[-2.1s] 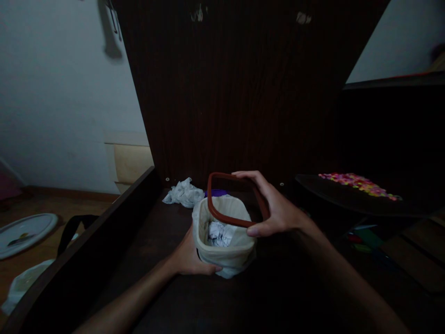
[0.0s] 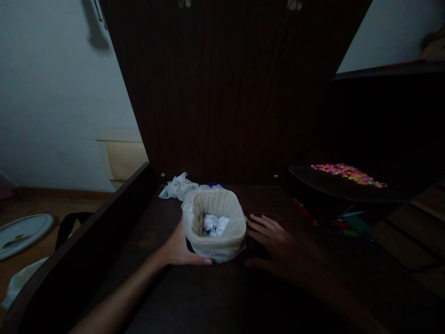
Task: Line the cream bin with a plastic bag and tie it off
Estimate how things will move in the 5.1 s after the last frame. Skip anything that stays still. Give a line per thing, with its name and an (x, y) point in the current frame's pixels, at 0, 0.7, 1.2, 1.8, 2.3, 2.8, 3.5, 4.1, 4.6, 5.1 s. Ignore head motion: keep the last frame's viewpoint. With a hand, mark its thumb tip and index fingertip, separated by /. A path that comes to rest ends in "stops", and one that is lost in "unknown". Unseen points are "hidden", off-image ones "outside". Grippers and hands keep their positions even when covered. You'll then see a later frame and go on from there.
white plastic bin liner bag: (214, 225) (214, 227) (216, 225) (221, 224) (218, 215) (205, 188) (212, 204) (214, 201) (219, 193) (224, 187)
left hand: (211, 264)/(204, 209) (198, 272)/(202, 217) (190, 234)/(180, 200) (185, 224)/(180, 240) (174, 216)/(168, 190) unknown
right hand: (246, 264)/(241, 232) (243, 246)/(240, 248) (256, 235)/(246, 236) (261, 237)/(258, 218) (257, 209)/(259, 187) (263, 147)/(257, 154) (240, 170)/(248, 183) (225, 169)/(219, 181) (216, 165)/(215, 156) (230, 163)/(226, 160)

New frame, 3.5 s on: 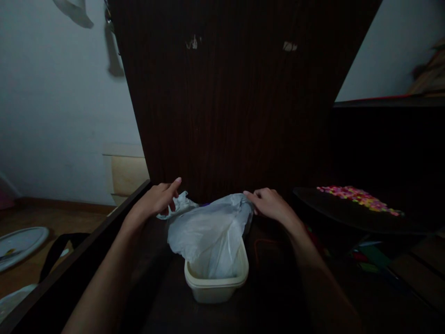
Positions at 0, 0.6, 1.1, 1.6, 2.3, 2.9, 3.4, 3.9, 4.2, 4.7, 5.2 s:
white plastic bin liner bag: (212, 234) (215, 231) (220, 226) (225, 217) (227, 218) (228, 226) (225, 232) (220, 236) (217, 245) (222, 239) (226, 246)
left hand: (186, 179)/(178, 200) (203, 201)/(207, 192) (212, 184)/(222, 170) (212, 191)/(205, 202) (231, 210)/(226, 200) (221, 224)/(227, 226) (243, 229)/(230, 235) (232, 221)/(235, 225) (229, 227)/(233, 220) (218, 213)/(214, 201) (255, 232)/(222, 246)
right hand: (243, 193)/(251, 207) (227, 192)/(221, 203) (217, 192)/(217, 181) (232, 189)/(228, 185) (229, 183)/(225, 180) (272, 168)/(281, 175) (261, 178)/(270, 185) (257, 174)/(259, 165) (222, 242)/(209, 189) (227, 212)/(213, 189) (220, 201)/(214, 192)

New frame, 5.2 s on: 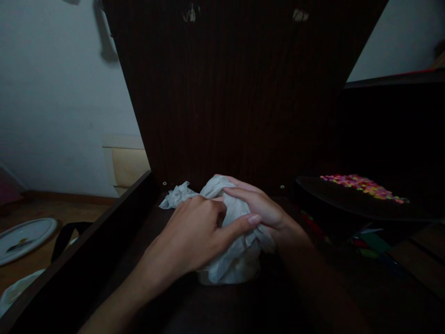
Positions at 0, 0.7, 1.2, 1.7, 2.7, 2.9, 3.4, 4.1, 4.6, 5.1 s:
white plastic bin liner bag: (228, 232) (230, 229) (228, 221) (226, 221) (221, 227) (221, 226) (216, 222) (217, 215) stops
left hand: (258, 217)/(224, 232) (228, 243)/(234, 238) (223, 229)/(235, 226) (223, 248)/(219, 254) (209, 210)/(190, 219) (208, 222)/(187, 234) (203, 189)/(198, 170) (223, 184)/(221, 188) (223, 196)/(222, 183) (231, 190)/(226, 188)
right hand: (221, 188)/(215, 179) (228, 199)/(225, 177) (229, 197)/(228, 178) (230, 194)/(226, 176) (223, 206)/(222, 181) (226, 199)/(226, 178) (219, 217)/(216, 194) (207, 211)/(216, 191) (217, 190)/(235, 190) (224, 185)/(238, 185)

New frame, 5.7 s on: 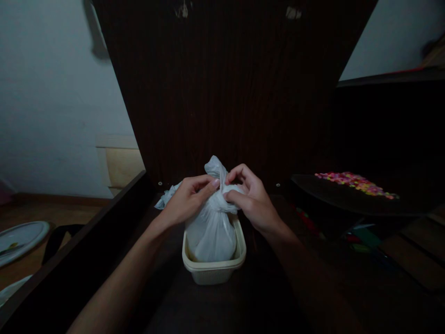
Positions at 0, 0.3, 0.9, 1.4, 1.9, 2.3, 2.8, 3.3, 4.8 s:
left hand: (226, 183)/(222, 193) (225, 185)/(220, 183) (226, 190)/(231, 195) (225, 198)/(225, 200) (223, 190)/(223, 196) (227, 198)/(227, 198) (223, 192)/(226, 198) (221, 190)/(220, 184) (226, 198)/(221, 182)

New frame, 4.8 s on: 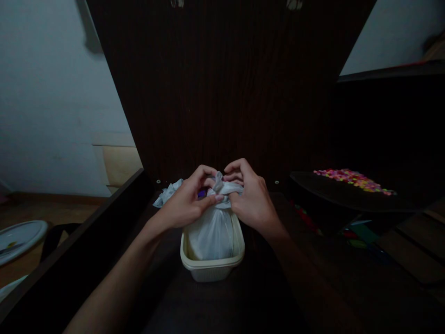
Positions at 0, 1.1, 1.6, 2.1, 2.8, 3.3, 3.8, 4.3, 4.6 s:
left hand: (225, 196)/(219, 180) (219, 191)/(222, 191) (217, 188)/(219, 192) (214, 191)/(219, 196) (220, 193)/(212, 181) (217, 186)/(214, 183) (220, 189)/(220, 180) (221, 195)/(226, 196) (224, 195)/(227, 197)
right hand: (229, 193)/(227, 175) (226, 191)/(229, 179) (230, 185)/(228, 175) (230, 184)/(223, 183) (227, 186)/(226, 174) (226, 188)/(234, 167) (230, 189)/(235, 177) (227, 194)/(232, 184) (227, 189)/(227, 178)

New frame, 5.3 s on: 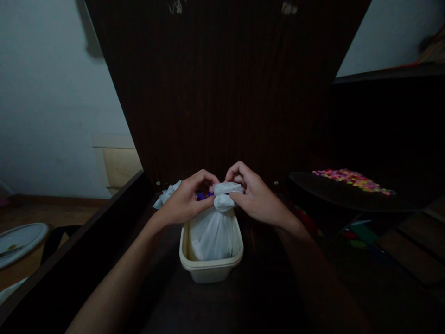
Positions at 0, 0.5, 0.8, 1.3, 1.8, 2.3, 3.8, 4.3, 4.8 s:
left hand: (223, 198)/(220, 188) (221, 199)/(218, 192) (221, 205)/(217, 186) (218, 188)/(215, 177) (214, 191)/(219, 178) (225, 213)/(224, 183) (229, 192)/(223, 202) (230, 201)/(212, 206) (227, 218)/(225, 202)
right hand: (227, 193)/(228, 183) (224, 203)/(221, 193) (227, 192)/(227, 181) (229, 185)/(222, 175) (222, 194)/(213, 189) (234, 180)/(231, 175) (227, 186)/(234, 179) (232, 184)/(240, 179) (242, 180)/(245, 188)

